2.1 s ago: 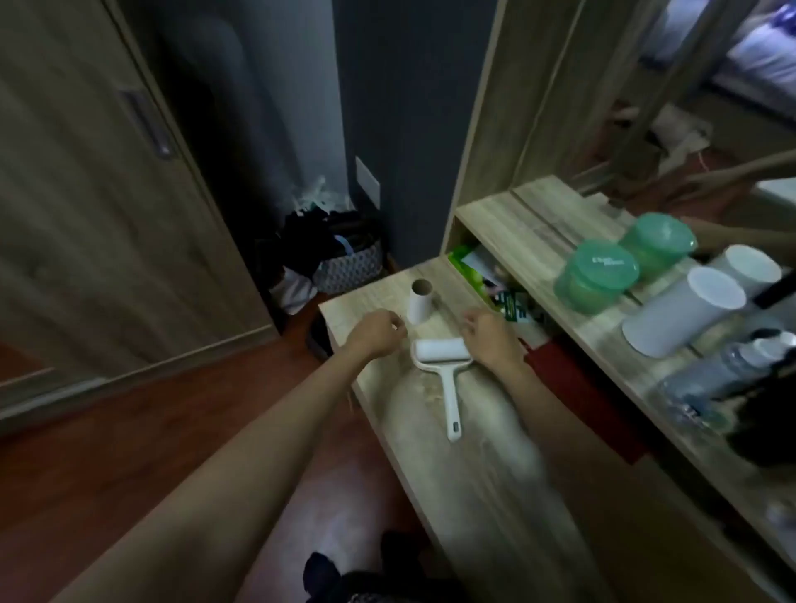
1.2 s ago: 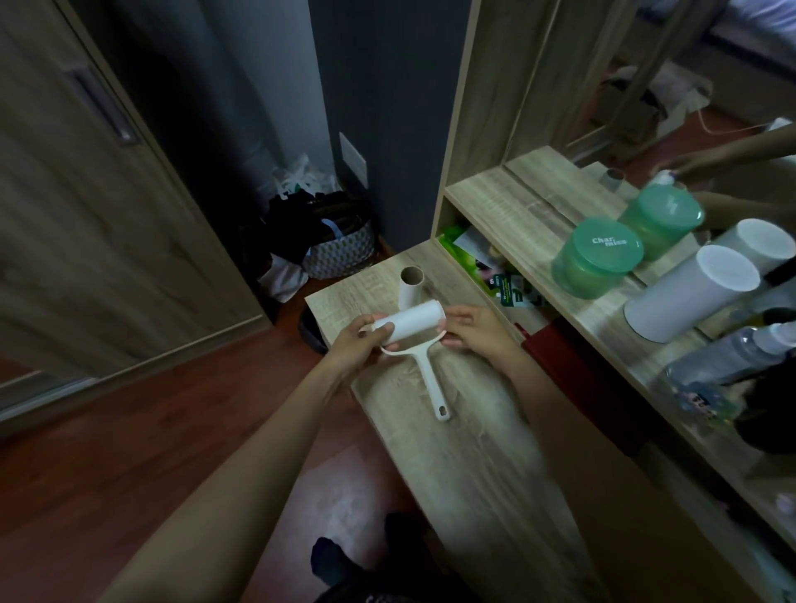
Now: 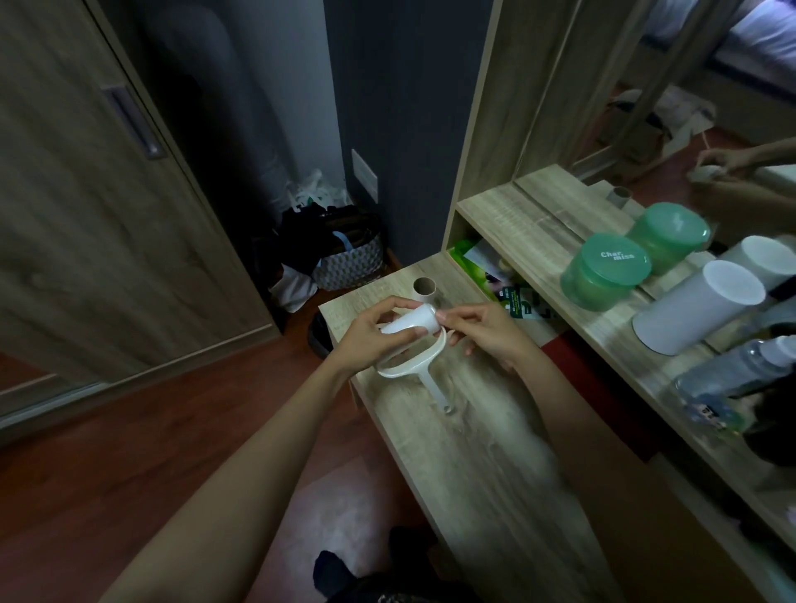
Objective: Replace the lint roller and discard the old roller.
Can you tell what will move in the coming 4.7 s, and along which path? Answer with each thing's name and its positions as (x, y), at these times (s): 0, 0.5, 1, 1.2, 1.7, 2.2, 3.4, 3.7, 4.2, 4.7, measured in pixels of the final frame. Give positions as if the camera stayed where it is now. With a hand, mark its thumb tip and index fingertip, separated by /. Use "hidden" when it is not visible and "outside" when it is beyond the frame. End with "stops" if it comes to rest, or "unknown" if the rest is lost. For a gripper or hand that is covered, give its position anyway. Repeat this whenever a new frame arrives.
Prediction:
white lint roller handle: (423, 374) (415, 376) (410, 376) (407, 379) (412, 371) (413, 380) (409, 388) (409, 387) (418, 386) (421, 389)
left hand: (425, 330)/(423, 308) (419, 331)/(416, 308) (416, 333)/(415, 308) (419, 339)/(417, 312) (420, 328)/(419, 305) (421, 335)/(426, 311) (416, 341)/(421, 321) (419, 342)/(420, 319) (425, 348)/(429, 311) (425, 346)/(427, 312)
right hand: (438, 318)/(434, 318) (434, 321)/(432, 322) (430, 320)/(426, 316) (432, 326)/(428, 321) (436, 320)/(433, 317) (434, 333)/(434, 326) (435, 337)/(430, 326) (432, 338)/(433, 329) (439, 337)/(439, 327) (442, 335)/(442, 328)

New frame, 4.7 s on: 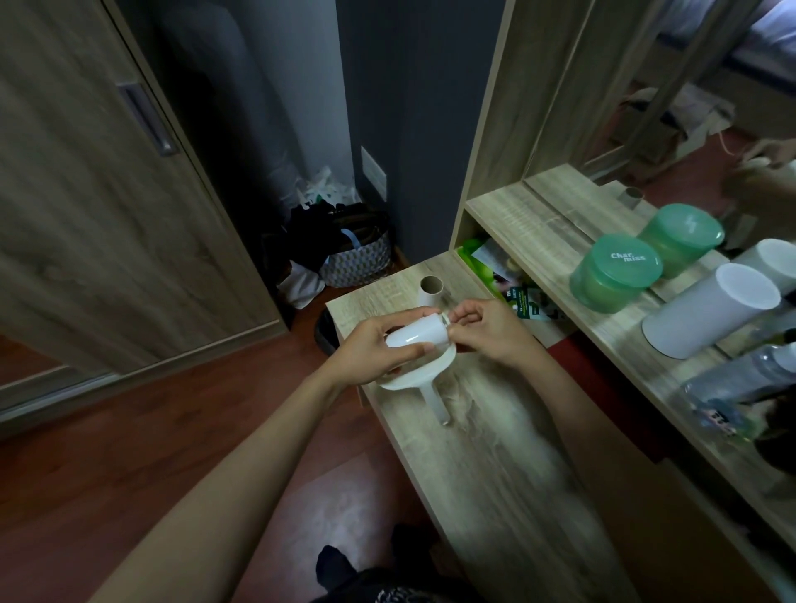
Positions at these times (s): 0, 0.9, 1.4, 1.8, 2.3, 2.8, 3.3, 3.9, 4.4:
white lint roller handle: (425, 387) (413, 398) (417, 402) (421, 402) (433, 392) (450, 369) (462, 375) (471, 381) (482, 357)
white lint roll: (417, 333) (408, 340) (406, 342) (407, 344) (411, 334) (422, 340) (407, 337) (401, 341) (389, 328)
left hand: (430, 345)/(433, 311) (424, 352)/(427, 320) (420, 350)/(427, 321) (421, 347)/(429, 320) (427, 330)/(428, 310) (430, 327)/(423, 319) (414, 322)/(406, 318) (397, 331)/(388, 335) (384, 313)/(383, 321)
right hand: (448, 334)/(448, 327) (438, 353)/(440, 340) (440, 348)/(435, 331) (443, 352)/(442, 333) (439, 334)/(447, 322) (455, 344)/(447, 376) (472, 351)/(469, 384) (474, 341)/(482, 337) (413, 344)/(423, 328)

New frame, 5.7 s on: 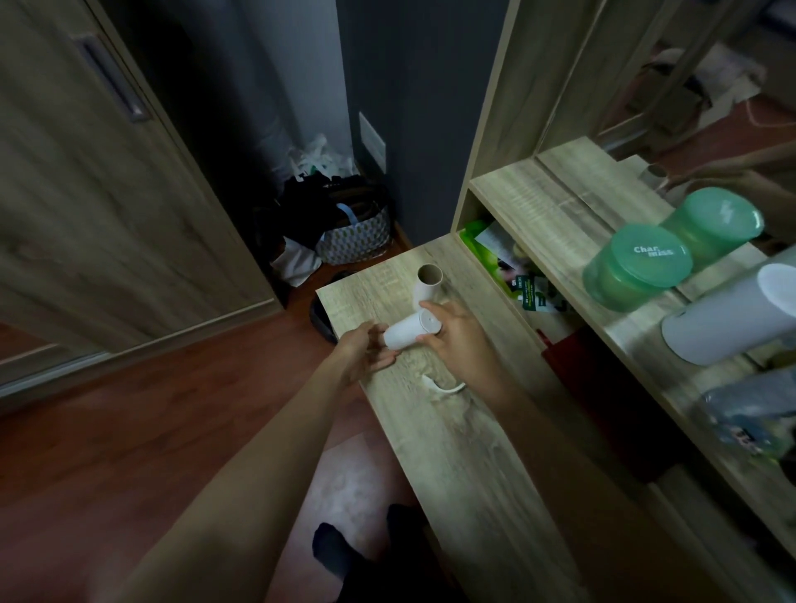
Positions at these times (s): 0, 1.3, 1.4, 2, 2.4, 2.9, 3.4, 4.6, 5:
white lint roll: (410, 329) (391, 311) (393, 312) (397, 310) (398, 309) (378, 314) (408, 317) (412, 313) (419, 314)
left hand: (376, 326)/(390, 334) (385, 282)/(380, 292) (382, 280)/(380, 293) (387, 278)/(384, 290) (388, 277)/(386, 290) (364, 298)/(361, 298) (384, 310)/(396, 309) (387, 309)/(397, 318) (390, 309)/(398, 317)
right hand: (421, 336)/(424, 301) (415, 322)/(406, 323) (411, 324)/(408, 320) (417, 321)/(418, 319) (426, 320)/(440, 328) (443, 330)/(436, 330) (423, 302)/(432, 296) (425, 302)/(434, 294) (437, 304)/(442, 299)

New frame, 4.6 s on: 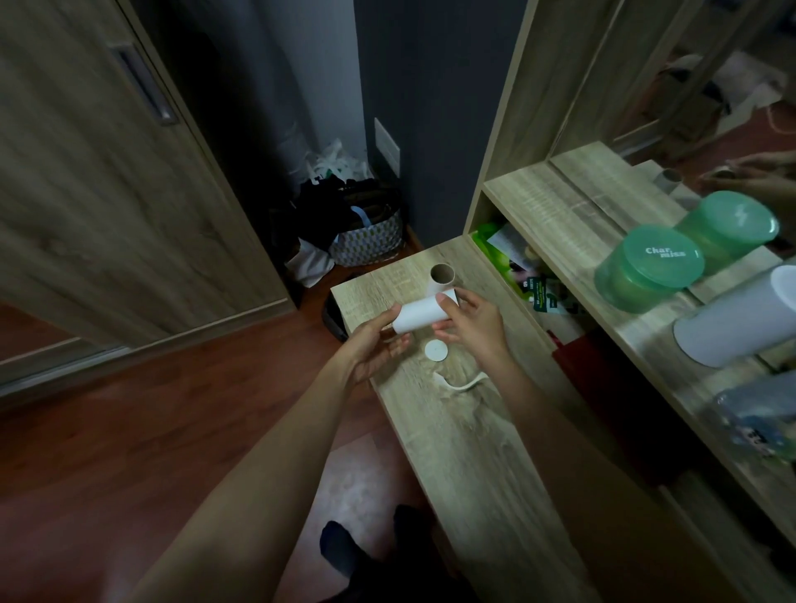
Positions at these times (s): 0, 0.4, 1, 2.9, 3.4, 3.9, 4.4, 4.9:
white lint roll: (424, 311) (431, 312) (450, 319) hidden (346, 266) hidden hidden hidden
white lint roll: (440, 279) (440, 279) (440, 279) (440, 279) (440, 279) (440, 279) (437, 290) (426, 288)
round white end cap: hidden hidden (400, 336) (397, 342) (397, 342) (397, 342) (403, 340) (379, 289)
left hand: (400, 306)/(410, 315) (403, 306)/(411, 315) (400, 332)/(406, 323) unknown
right hand: (438, 299)/(447, 292) (450, 302)/(454, 297) (470, 317)/(475, 308) (369, 258)/(381, 259) (369, 255)/(379, 258) (387, 264)/(382, 253) (432, 289)/(430, 262) (439, 287)/(449, 268)

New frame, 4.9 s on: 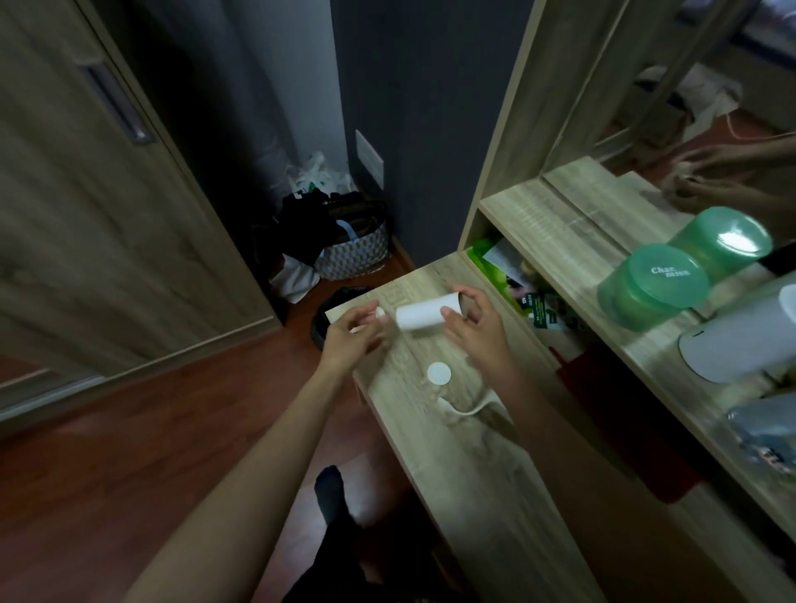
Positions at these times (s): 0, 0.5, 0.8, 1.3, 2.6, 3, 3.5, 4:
white lint roll: (428, 312) (418, 318) (398, 321) (382, 322) (409, 317) (411, 320) (416, 324) (400, 329)
round white end cap: (438, 373) (438, 373) (438, 373) (429, 336) (444, 308) (442, 305) hidden hidden
left hand: (385, 321)/(380, 311) (385, 322)/(385, 304) (371, 327)/(370, 307) (357, 327)/(354, 312) (385, 330)/(383, 318) (393, 334)/(387, 324) (423, 345)/(422, 294) (412, 329)/(399, 324)
right hand: (444, 312)/(453, 291) (438, 320)/(443, 304) (441, 333)/(446, 322) (428, 338)/(434, 330) (446, 311)/(444, 306) (448, 315)/(445, 304) (445, 314)/(448, 317) (495, 349)/(507, 361)

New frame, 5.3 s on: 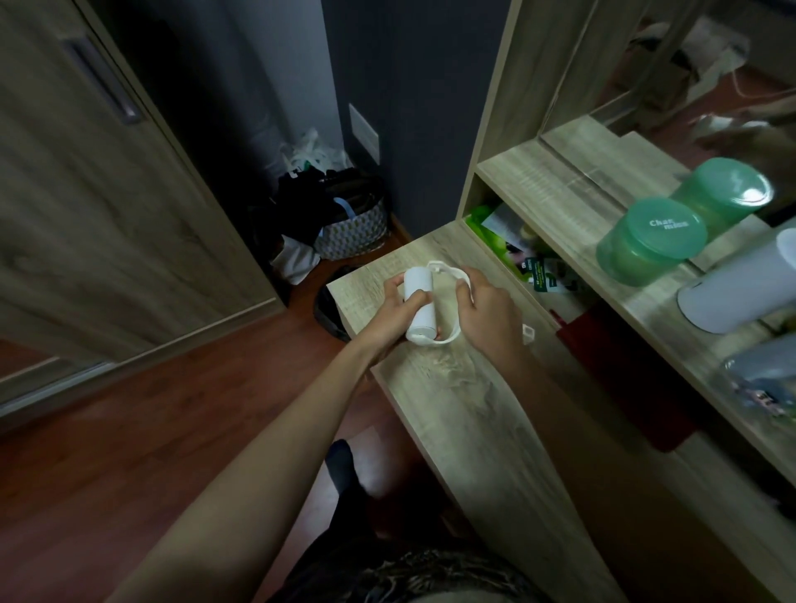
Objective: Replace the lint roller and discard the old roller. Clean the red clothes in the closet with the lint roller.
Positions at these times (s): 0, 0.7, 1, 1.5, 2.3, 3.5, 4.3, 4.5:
white lint roller handle: (464, 311) (457, 331) (448, 318) (414, 300) (42, 109) outside outside outside
white lint roll: (419, 303) (425, 319) (416, 303) (397, 260) (169, 128) outside outside outside
round white end cap: hidden hidden hidden hidden (206, 111) outside outside outside
round white end cap: hidden hidden hidden hidden (129, 143) outside outside outside
wooden sliding closet door: (92, 199) (92, 199) (92, 199) (92, 199) (92, 199) outside outside outside
left hand: (431, 296)/(409, 275) (434, 317)/(418, 286) (428, 301)/(418, 277) (404, 270)/(409, 241) (117, 136)/(123, 126) outside outside outside
right hand: (462, 279)/(463, 265) (460, 293)/(459, 312) (440, 303)/(449, 301) (423, 281)/(398, 320) (197, 159)/(189, 203) (34, 51)/(11, 81) outside outside

